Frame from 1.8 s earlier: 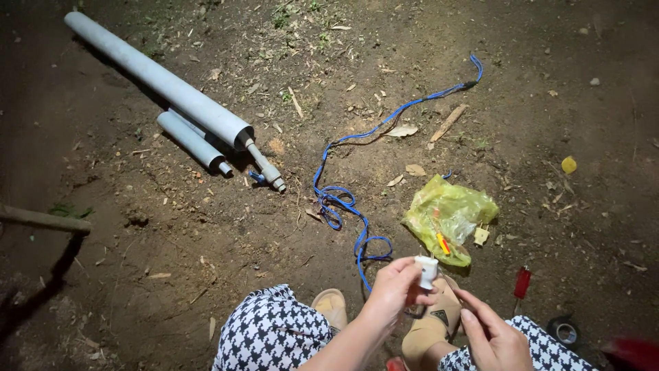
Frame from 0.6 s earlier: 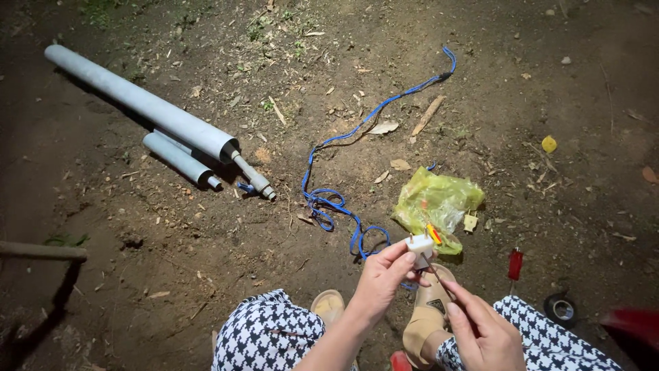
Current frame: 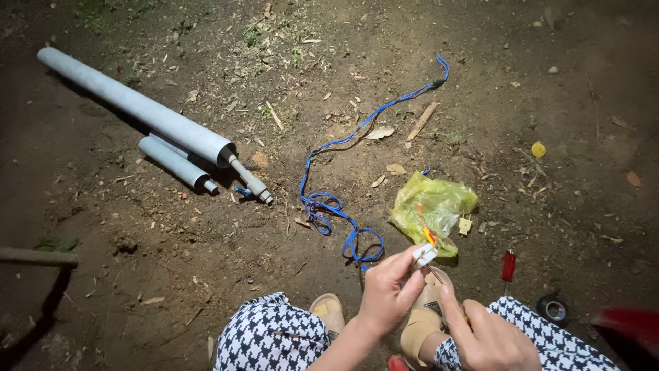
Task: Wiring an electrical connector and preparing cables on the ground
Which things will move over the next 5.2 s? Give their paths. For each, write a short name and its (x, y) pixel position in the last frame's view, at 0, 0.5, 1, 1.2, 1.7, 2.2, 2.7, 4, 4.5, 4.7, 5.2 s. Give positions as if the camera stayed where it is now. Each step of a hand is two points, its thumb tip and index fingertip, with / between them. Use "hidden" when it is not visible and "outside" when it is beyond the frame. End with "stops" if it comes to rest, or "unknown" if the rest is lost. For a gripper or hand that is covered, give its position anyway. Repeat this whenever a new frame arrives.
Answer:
white two-pin plug: (423, 255) (423, 259) (428, 260) (431, 262) (430, 263) (422, 253) (424, 261) (423, 268) (421, 272) (426, 272) (429, 274)
red and yellow screwdriver: (439, 281) (441, 288) (442, 289) (445, 291) (470, 332) (445, 290) hidden (498, 275) (444, 273) (450, 272) (452, 266)
left hand: (420, 270)/(424, 247) (415, 272)/(420, 251) (420, 273)/(426, 252) (422, 274)/(429, 254) (419, 272)/(429, 253) (416, 268)/(420, 241) (417, 270)/(426, 249) (430, 275)/(435, 262) (429, 278)/(436, 264) (433, 278)/(443, 261) (443, 273)/(449, 258)
right hand: (462, 314)/(444, 285) (455, 314)/(446, 289) (457, 313)/(442, 292) (461, 314)/(445, 293) (461, 314)/(445, 296) (454, 308)/(444, 283) (481, 308)/(475, 279) (481, 293)/(465, 294) (456, 296)/(454, 267) (458, 293)/(454, 264) (473, 298)/(464, 267)

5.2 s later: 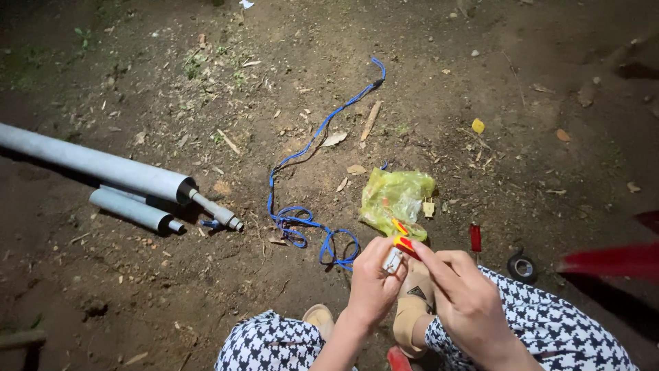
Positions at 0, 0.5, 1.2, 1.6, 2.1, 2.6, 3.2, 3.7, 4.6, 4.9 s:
white two-pin plug: (392, 261) (387, 265) (395, 268) (396, 268) (396, 267) (391, 274) (387, 281) (390, 277) (392, 286) (398, 287)
red and yellow screwdriver: (409, 248) (396, 251) (411, 254) (399, 261) (436, 258) (401, 265) (400, 264) (401, 264) (401, 276) (417, 271)
long blue cable: (276, 214) (284, 213) (282, 212) (279, 214) (273, 215) (270, 220) (268, 224) (273, 222) (266, 225) (266, 224)
left hand: (405, 257)/(407, 242) (398, 259)/(406, 246) (409, 257)/(409, 248) (406, 261)/(412, 251) (410, 261)/(411, 251) (410, 265)/(411, 251) (403, 268)/(405, 266) (408, 273)/(416, 261) (410, 275)/(416, 263) (417, 277)/(417, 270)
right hand: (433, 274)/(417, 247) (422, 273)/(402, 245) (452, 292)/(438, 262) (437, 297)/(412, 264) (474, 314)/(455, 277) (454, 309)/(425, 272) (459, 311)/(421, 264) (458, 321)/(419, 280) (471, 327)/(425, 280) (477, 318)/(436, 282)

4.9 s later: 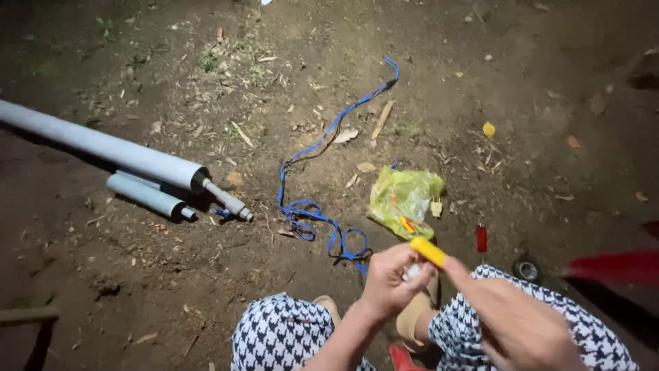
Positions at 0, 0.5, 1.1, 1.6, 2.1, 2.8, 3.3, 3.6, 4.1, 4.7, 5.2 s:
white two-pin plug: (411, 272) (403, 256) (412, 251) (434, 253) (436, 249) (425, 237) (420, 247) (427, 254) (425, 252) (429, 244) (429, 243)
red and yellow screwdriver: (431, 254) (507, 256) (485, 259) (486, 245) (474, 242) (453, 256) (440, 254) (443, 255) (438, 254) (435, 249) (433, 248)
long blue cable: (285, 208) (285, 207) (291, 210) (301, 206) (305, 204) (300, 205) (298, 205) (299, 207) (300, 207) stops
left hand: (429, 262)/(430, 256) (432, 266)/(428, 240) (440, 266)/(448, 251) (460, 264)/(464, 250) (464, 252)/(460, 244) (451, 246)/(456, 233) (452, 247)/(456, 232) (458, 252)/(459, 234) (454, 249)/(458, 228) (445, 242)/(457, 226) (445, 242)/(457, 229)
right hand: (488, 299)/(451, 264) (517, 293)/(516, 242) (484, 276)/(463, 249) (456, 255)/(463, 232) (454, 239)/(469, 261) (464, 274)/(461, 237) (444, 270)/(444, 249) (464, 264)/(451, 253) (438, 268)/(444, 263) (436, 262)/(453, 263) (433, 262)/(451, 260)

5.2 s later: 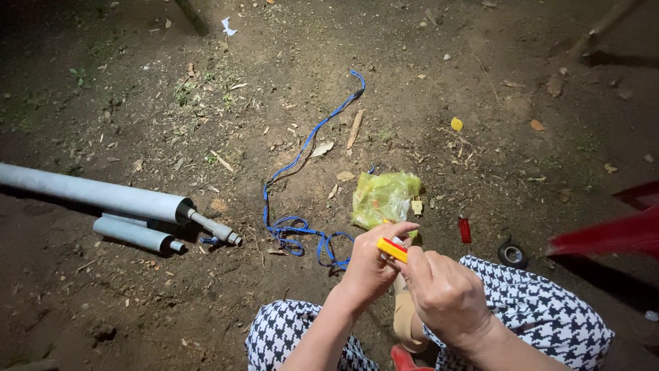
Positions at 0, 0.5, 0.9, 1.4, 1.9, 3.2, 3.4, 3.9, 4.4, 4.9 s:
white two-pin plug: (393, 246) (390, 240) (391, 242) (389, 247) (389, 249) (387, 253) stops
red and yellow screwdriver: (395, 250) (430, 225) (437, 229) (419, 240) (399, 235) (409, 242) (395, 236) (387, 246) (392, 236) (392, 239)
long blue cable: (272, 226) (268, 227) (267, 229) (265, 229) (264, 228) (259, 230) stops
left hand: (408, 243)/(416, 230) (411, 248)/(420, 233) (415, 244)/(421, 235) (410, 249)/(418, 238) (411, 252)/(412, 248) (410, 254)/(413, 250) (409, 256)/(410, 250) (404, 256)/(417, 245) (409, 257)/(415, 250) (407, 257)/(407, 256)
right hand: (396, 264)/(413, 260) (433, 245)/(433, 215) (439, 255)/(428, 218) (436, 267)/(426, 231) (429, 271)/(410, 235) (441, 274)/(421, 240) (429, 276)/(408, 239) (442, 291)/(416, 257) (449, 281)/(413, 246) (434, 278)/(408, 242)

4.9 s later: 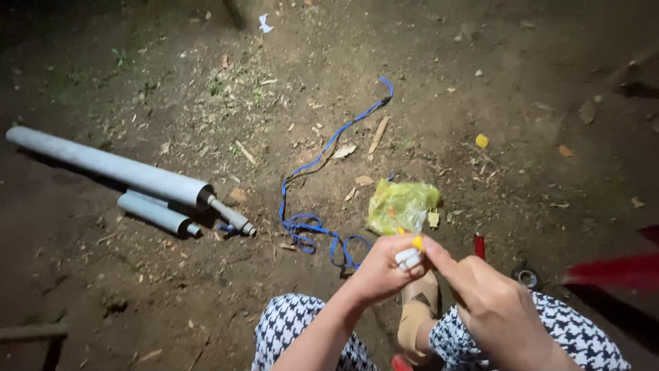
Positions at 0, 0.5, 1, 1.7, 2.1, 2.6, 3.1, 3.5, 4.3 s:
white two-pin plug: (408, 259) (408, 262) (408, 243) (426, 231) (450, 213) (440, 222) (433, 235) (433, 237) (421, 231)
red and yellow screwdriver: (419, 244) (423, 249) (455, 237) (450, 233) (478, 208) (474, 205) (465, 214) (467, 209) (446, 230)
long blue cable: (286, 223) (287, 225) (287, 216) (301, 215) (314, 210) (314, 218) (328, 216) (328, 216) (302, 233)
left hand: (430, 264)/(430, 263) (430, 263)/(435, 259) (432, 253)/(439, 240) (428, 241)/(429, 192) (442, 224)/(445, 196) (439, 234)/(436, 212) (437, 250)/(437, 216) (434, 251)/(431, 219) (425, 247)/(411, 214)
right hand: (457, 287)/(436, 249) (453, 271)/(450, 266) (475, 277)/(464, 243) (419, 256)/(440, 226) (444, 221)/(455, 207) (453, 215)/(451, 209) (450, 220)/(442, 220) (448, 215)/(440, 217) (429, 240)/(421, 234)

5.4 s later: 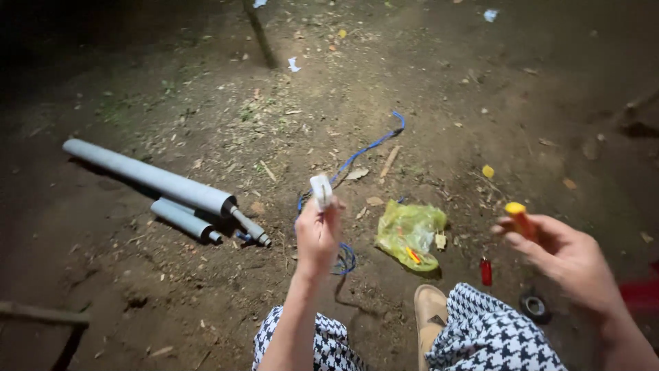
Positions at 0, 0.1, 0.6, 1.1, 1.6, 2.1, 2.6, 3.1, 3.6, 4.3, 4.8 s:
white two-pin plug: (321, 191) (347, 197) (346, 198) (327, 210) (312, 200) (316, 194) (298, 218) (298, 224) (327, 210) (339, 208) (336, 212)
red and yellow screwdriver: (520, 222) (539, 227) (529, 276) (512, 311) (493, 336) (470, 286) (450, 243) (445, 237) (465, 230) (475, 221) (484, 219)
long blue cable: (301, 204) (301, 223) (332, 241) (334, 224) (329, 218) (338, 206) (326, 204) (325, 202) (337, 193) stops
cream electrical plug: (441, 241) (441, 241) (441, 241) (441, 241) (441, 241) (441, 241) (438, 243) (436, 238) (449, 230) (457, 220) (465, 222)
left hand: (337, 204)/(347, 214) (350, 216)/(373, 229) (356, 212)/(355, 231) (332, 230)/(320, 238) (312, 214)/(309, 220) (319, 209)/(319, 209) (301, 233)/(303, 223) (301, 238)/(303, 226) (330, 221)/(333, 212) (341, 219)/(344, 217) (338, 223)/(339, 222)
right hand: (507, 240)/(499, 220) (528, 244)/(518, 230) (523, 285)/(515, 281) (508, 317)/(501, 320) (490, 346)/(490, 338) (461, 307)/(461, 321) (439, 244)/(449, 244) (433, 241)/(440, 240) (445, 237)/(453, 228) (454, 225)/(461, 220) (470, 228)/(471, 223)

